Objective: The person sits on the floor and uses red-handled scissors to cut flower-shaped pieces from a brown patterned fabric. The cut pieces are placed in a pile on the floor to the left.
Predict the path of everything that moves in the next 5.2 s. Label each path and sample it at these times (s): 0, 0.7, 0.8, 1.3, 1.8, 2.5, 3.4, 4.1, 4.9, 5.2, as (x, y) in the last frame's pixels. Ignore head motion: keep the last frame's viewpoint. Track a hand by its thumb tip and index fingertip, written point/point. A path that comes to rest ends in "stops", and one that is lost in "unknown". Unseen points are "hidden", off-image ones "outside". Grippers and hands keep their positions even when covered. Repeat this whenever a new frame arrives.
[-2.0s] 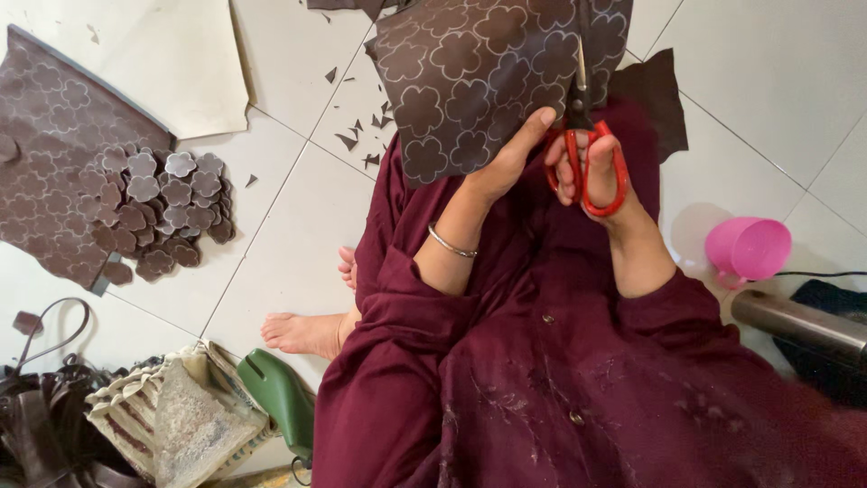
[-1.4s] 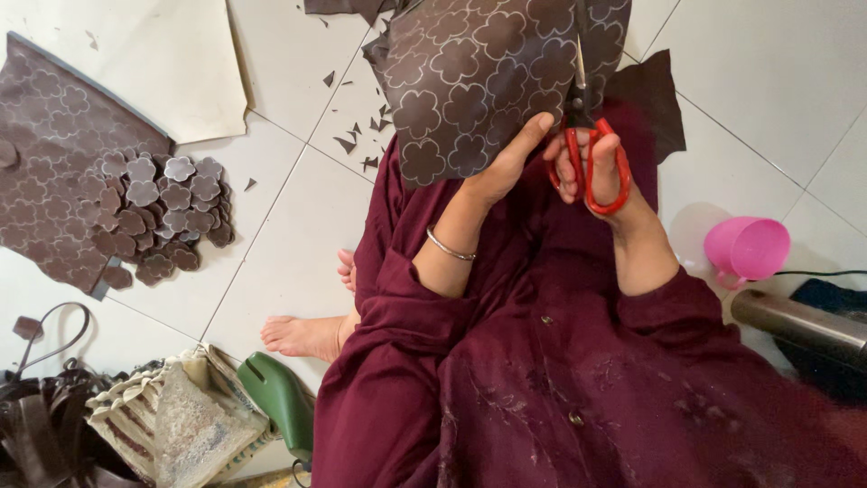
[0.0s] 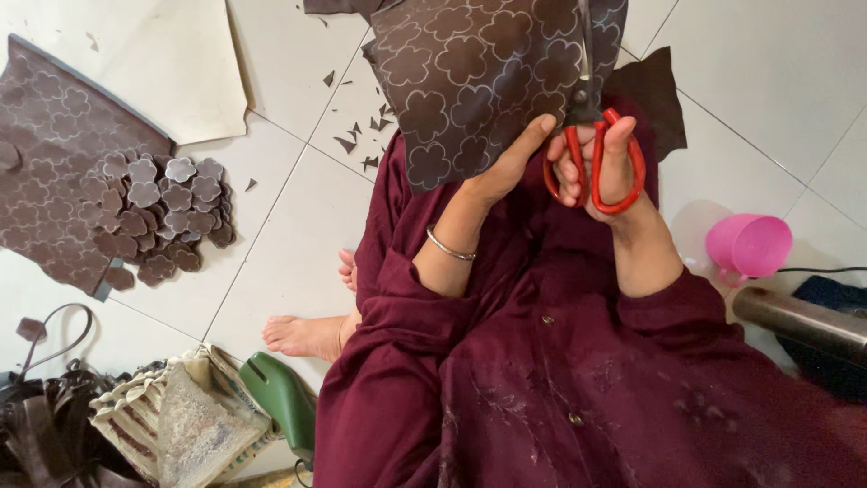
red-handled scissors: (585, 111) (652, 206) (650, 212) (626, 233) (619, 237) (623, 254) (628, 259) stops
brown fabric sheet with flower outlines: (488, 81) (515, 128) (511, 131) (505, 141) (506, 132) (514, 153) (512, 162) (524, 172) (534, 169) (528, 175)
left hand: (549, 118)/(555, 111) (427, 220)/(430, 170) (435, 243)/(438, 191) (449, 225)/(444, 193) (450, 216)/(450, 232) (489, 229)/(465, 185) (493, 234)/(481, 205) (498, 239)/(488, 213) (506, 246)/(497, 209) (503, 247)/(492, 211)
right hand: (641, 135)/(563, 166) (683, 255)/(632, 227) (679, 268)/(624, 240) (694, 275)/(600, 270) (601, 251)/(600, 267) (672, 299)/(611, 279) (675, 296)/(612, 281) (674, 301)/(617, 286) (646, 287)/(616, 280) (677, 301)/(612, 283)

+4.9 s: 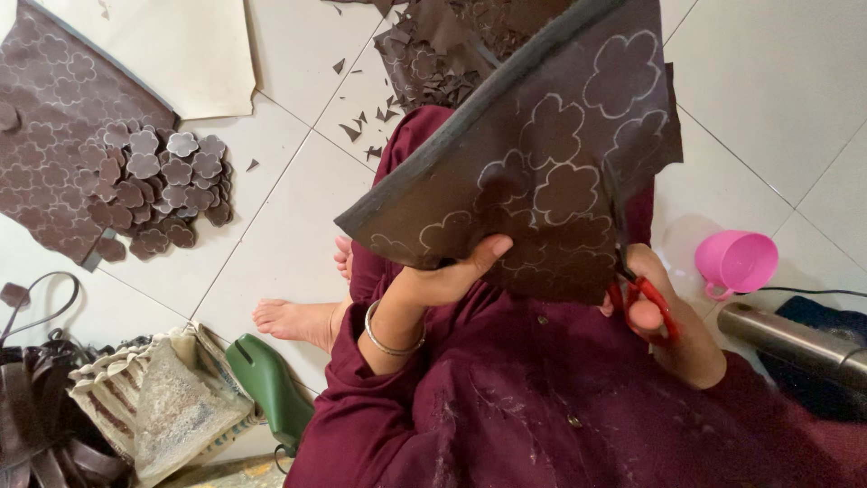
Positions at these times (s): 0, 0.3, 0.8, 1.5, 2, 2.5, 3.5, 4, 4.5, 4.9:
red-handled scissors: (623, 266) (618, 266) (618, 260) (629, 270) (625, 265) (626, 263) (628, 251) (628, 240) stops
brown fabric sheet with flower outlines: (535, 169) (529, 175) (526, 182) (541, 184) (538, 184) (546, 191) (555, 199) (547, 204) (543, 217) (537, 218)
left hand: (503, 244)/(496, 207) (499, 244)/(491, 209) (489, 242)/(484, 203) (498, 245)/(497, 208) (499, 246)/(498, 209) (506, 252)/(508, 216) (511, 259)/(512, 230) (506, 258)/(508, 229) (504, 261)/(503, 243) (506, 260)/(501, 250)
right hand: (635, 293)/(607, 287) (665, 306)/(603, 288) (661, 294)/(611, 281) (652, 303)/(615, 283) (649, 304)/(626, 288) (628, 303)/(602, 281) (648, 273)/(630, 267) (658, 300)/(624, 280) (651, 291)/(612, 269) (642, 273)/(609, 269)

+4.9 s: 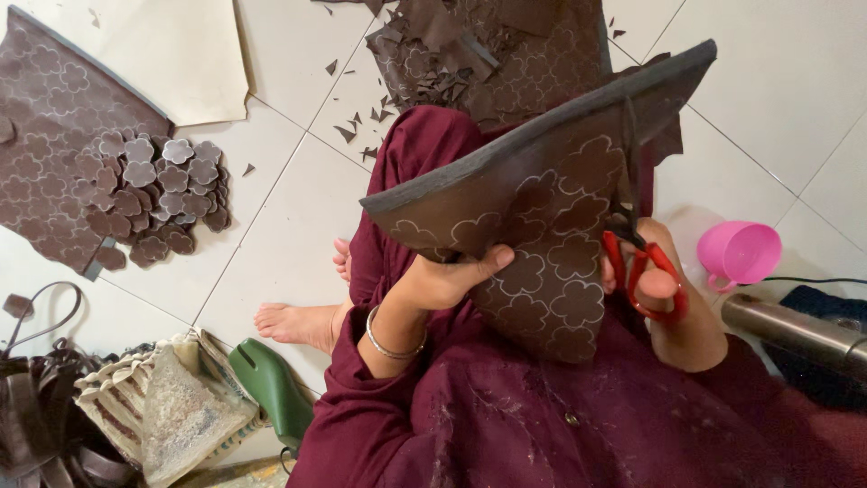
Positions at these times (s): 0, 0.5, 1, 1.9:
red-handled scissors: (630, 228) (632, 218) (636, 188) (702, 149)
brown fabric sheet with flower outlines: (535, 214) (528, 218) (521, 204) (535, 137)
left hand: (505, 257)/(500, 247) (506, 258)/(503, 246) (510, 240)/(503, 197) (473, 188)/(480, 163)
right hand: (643, 267)/(609, 263) (650, 247)/(615, 248) (665, 219)/(613, 208) (630, 185)/(655, 179)

